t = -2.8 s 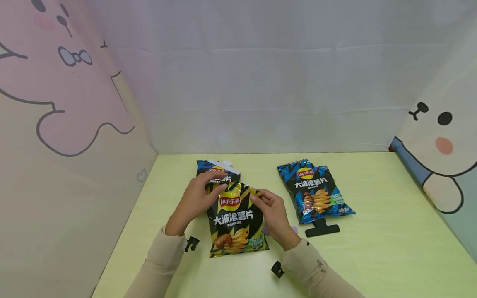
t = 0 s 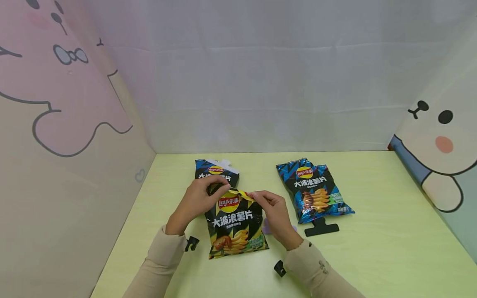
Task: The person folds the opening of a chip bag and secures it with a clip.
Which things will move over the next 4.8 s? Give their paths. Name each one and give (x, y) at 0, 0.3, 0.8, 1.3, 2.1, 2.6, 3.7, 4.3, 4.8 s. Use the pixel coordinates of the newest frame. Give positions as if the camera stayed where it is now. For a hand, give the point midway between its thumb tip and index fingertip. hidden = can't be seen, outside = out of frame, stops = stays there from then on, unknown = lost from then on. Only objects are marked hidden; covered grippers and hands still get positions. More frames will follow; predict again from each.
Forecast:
purple bag clip: (267, 228) (267, 228) (267, 228) (267, 228) (267, 228) (267, 228) (271, 226) (274, 215) (273, 208)
right hand: (249, 194) (248, 198) (250, 196) (252, 199) (263, 198) (264, 210) (269, 224) (271, 210) (271, 205)

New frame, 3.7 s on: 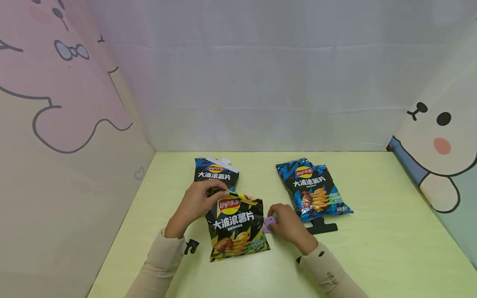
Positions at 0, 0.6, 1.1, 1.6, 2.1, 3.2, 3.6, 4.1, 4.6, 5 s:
purple bag clip: (271, 223) (274, 213) (273, 205) (271, 197) (262, 201) (248, 199) (246, 198) (244, 200) (244, 198) (242, 195)
left hand: (227, 193) (227, 193) (227, 193) (226, 193) (226, 192) (221, 190) (219, 190) (216, 187) stops
right hand: (268, 223) (270, 209) (271, 204) (273, 195) (264, 197) (253, 193) (251, 192) (248, 192) stops

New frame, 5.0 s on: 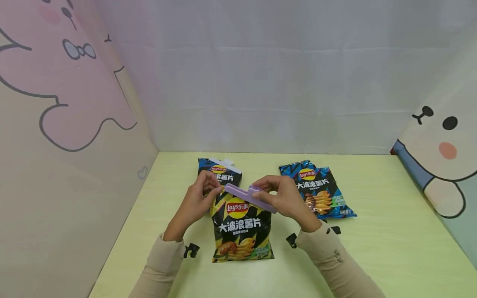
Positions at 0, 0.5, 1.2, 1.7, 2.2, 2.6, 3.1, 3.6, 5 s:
yellow and black chip bag: (241, 226) (243, 225) (248, 221) (251, 219) (256, 214) (258, 212) (261, 206) (265, 197) (265, 186)
purple bag clip: (250, 197) (251, 197) (258, 195) (261, 193) (267, 187) (269, 185) (272, 178) (277, 170) (272, 160)
left hand: (218, 185) (220, 185) (227, 199) (238, 208) (239, 212) (245, 216) (240, 217) (242, 216) (243, 209)
right hand: (251, 191) (252, 191) (259, 187) (263, 184) (270, 177) (271, 174) (274, 169) (280, 162) (276, 154)

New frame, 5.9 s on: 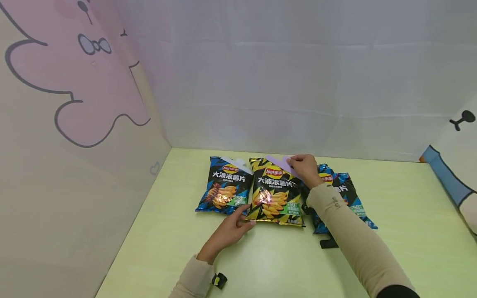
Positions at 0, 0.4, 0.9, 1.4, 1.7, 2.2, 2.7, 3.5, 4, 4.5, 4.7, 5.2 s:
purple bag clip: (283, 165) (284, 166) (291, 171) stops
blue chip bag with torn corner: (340, 195) (340, 195) (340, 195) (340, 195) (340, 195) (340, 195) (340, 195) (347, 206) (345, 205) (345, 203) (348, 203) (348, 201)
left hand: (252, 213) (251, 215) (251, 216) (256, 210) (268, 209) (293, 204) (313, 201) (321, 199) (319, 200) (322, 201) (325, 201) (326, 201)
right hand: (288, 159) (288, 160) (290, 160) (299, 159) (306, 160) (318, 166) (333, 171) (352, 180) (355, 188) (357, 197) stops

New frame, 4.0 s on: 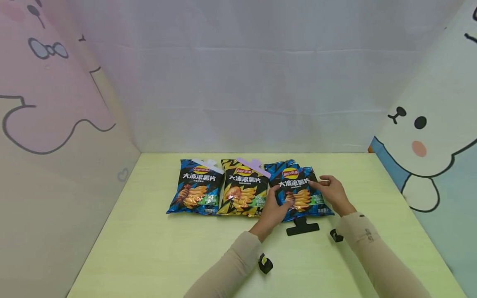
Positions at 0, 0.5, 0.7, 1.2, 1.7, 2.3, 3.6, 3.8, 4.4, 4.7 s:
blue chip bag with torn corner: (297, 191) (297, 190) (300, 190) (300, 188) (298, 186) (297, 184) (283, 183) (284, 183) (277, 185) (272, 188)
left hand: (284, 192) (287, 193) (289, 193) (290, 192) (289, 190) (288, 188) (265, 186) (264, 186) (256, 190) (251, 192)
right hand: (316, 179) (317, 187) (318, 190) (319, 189) (319, 186) (320, 185) (306, 186) (306, 187) (300, 191) (295, 195)

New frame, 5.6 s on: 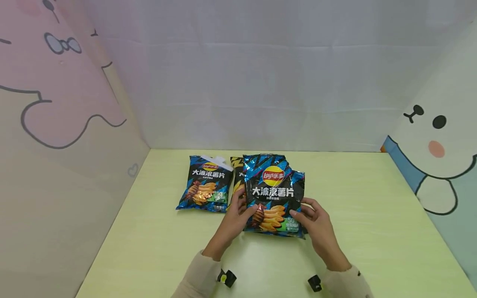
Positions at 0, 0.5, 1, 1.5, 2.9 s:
blue chip bag with torn corner: (274, 197) (265, 202) (263, 205) (262, 208) (262, 210)
left hand: (249, 195) (242, 203) (241, 207) (240, 209) (236, 172)
right hand: (294, 204) (284, 210) (283, 213) (279, 212) (285, 194)

